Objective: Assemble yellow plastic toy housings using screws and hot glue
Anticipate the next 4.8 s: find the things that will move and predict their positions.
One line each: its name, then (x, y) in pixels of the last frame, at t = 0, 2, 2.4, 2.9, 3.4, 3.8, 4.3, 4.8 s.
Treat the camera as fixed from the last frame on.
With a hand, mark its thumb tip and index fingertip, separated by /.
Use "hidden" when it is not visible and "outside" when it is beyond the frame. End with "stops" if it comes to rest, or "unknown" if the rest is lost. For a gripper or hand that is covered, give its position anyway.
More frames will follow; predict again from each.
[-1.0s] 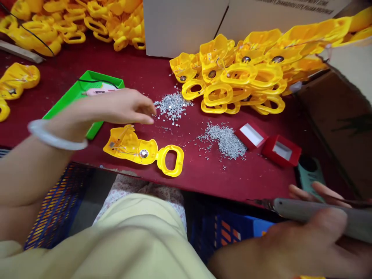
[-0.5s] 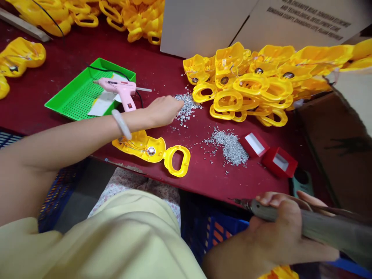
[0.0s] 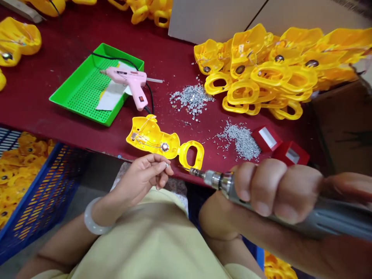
yellow plastic toy housing half with ring handle: (163, 145) (162, 143) (164, 139) (163, 138) (165, 136) (163, 143) stops
grey electric screwdriver: (305, 208) hidden (230, 138) (223, 125) hidden outside outside outside
left hand: (171, 164)/(166, 166) (156, 159)/(160, 148) (162, 156)/(172, 153) (163, 153)/(167, 151) (163, 152)/(166, 151) (172, 112)/(171, 112) (182, 101)/(181, 104) (181, 175)/(176, 176)

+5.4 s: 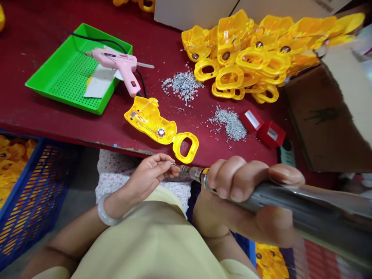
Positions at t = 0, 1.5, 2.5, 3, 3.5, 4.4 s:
yellow plastic toy housing half with ring handle: (160, 130) (166, 131) (165, 130) (166, 130) (161, 130) (154, 141)
grey electric screwdriver: hidden (187, 102) hidden (307, 171) (320, 182) (327, 188)
left hand: (175, 162)/(171, 163) (163, 137)/(169, 113) (162, 140)/(168, 116) (161, 129)/(161, 133) (124, 119)/(130, 115) (140, 149)/(153, 144)
right hand: (277, 207)/(279, 177) (208, 123)/(209, 109) (210, 126)/(208, 109) (269, 156)/(285, 148) (270, 171)/(263, 158) (164, 129)/(162, 127)

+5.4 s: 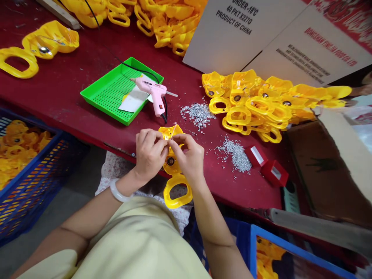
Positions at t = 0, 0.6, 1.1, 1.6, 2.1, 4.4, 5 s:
grey electric screwdriver: (320, 228) (320, 228) (320, 228) (320, 228) (320, 228) (370, 167) hidden
left hand: (167, 141)/(166, 146) (173, 144)/(176, 134) (173, 139)/(176, 135) (175, 137)/(175, 138) (171, 133)/(164, 141) (184, 169)/(177, 166) (202, 171)/(204, 174)
right hand: (171, 141)/(174, 140) (180, 140)/(182, 131) (181, 137)/(185, 130) (183, 146)/(180, 143) (185, 161)/(185, 152) (273, 149)/(279, 147) (329, 217)/(348, 206)

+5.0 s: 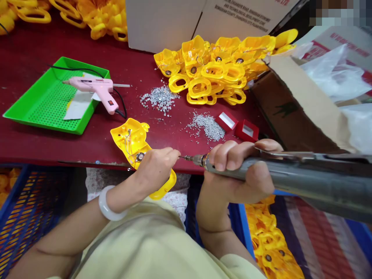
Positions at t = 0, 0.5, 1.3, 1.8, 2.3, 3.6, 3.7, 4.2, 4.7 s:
grey electric screwdriver: hidden (337, 176) (315, 192) (232, 195) (199, 192) (186, 185) (187, 185) (183, 184) (178, 178)
left hand: (170, 156)/(174, 158) (186, 134)/(187, 135) (177, 147)/(179, 151) (159, 173)/(154, 173) (154, 169)/(151, 169) (152, 169)/(155, 168) (152, 169)/(155, 168) (155, 169)/(156, 167) (126, 147)/(119, 137)
right hand: (253, 164)/(263, 148) (256, 154)/(267, 147) (271, 167)/(282, 154) (282, 206)/(283, 178) (238, 195)/(239, 170) (231, 184)/(233, 158) (231, 184)/(232, 158) (226, 178)/(227, 159) (226, 172)/(231, 152)

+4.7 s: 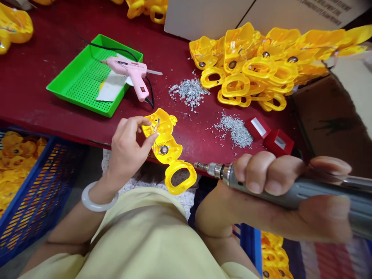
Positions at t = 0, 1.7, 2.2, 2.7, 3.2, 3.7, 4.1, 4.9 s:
grey electric screwdriver: hidden hidden hidden (279, 77) (267, 71) (310, 82) hidden outside
left hand: (156, 136)/(150, 125) (157, 130)/(157, 138) (157, 128)/(158, 135) (157, 127)/(158, 131) (157, 128)/(157, 132) (158, 129)/(157, 134) (159, 130)/(158, 133) unknown

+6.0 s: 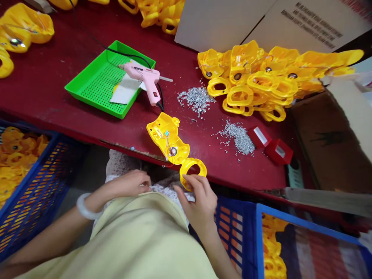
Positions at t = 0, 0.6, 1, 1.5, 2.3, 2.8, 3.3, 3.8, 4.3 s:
yellow plastic toy housing half with ring handle: (174, 150) (183, 147) (184, 145) (184, 145) (186, 145) (187, 145) (186, 145) (182, 144) (181, 143)
left hand: (149, 189)/(148, 190) (174, 157)/(175, 157) (183, 169)/(179, 163) (182, 166)/(185, 165) (184, 158)/(184, 159) (164, 152)/(168, 153) (162, 142)/(166, 142) (161, 144)/(165, 145) (160, 144)/(165, 143)
right hand: (179, 189)/(183, 180) (198, 170)/(197, 166) (189, 164)/(188, 167) (191, 164)/(189, 167) (200, 154)/(200, 161) (204, 149)/(203, 154) (204, 146)/(202, 148) (201, 147)/(201, 150) (201, 146)/(202, 141)

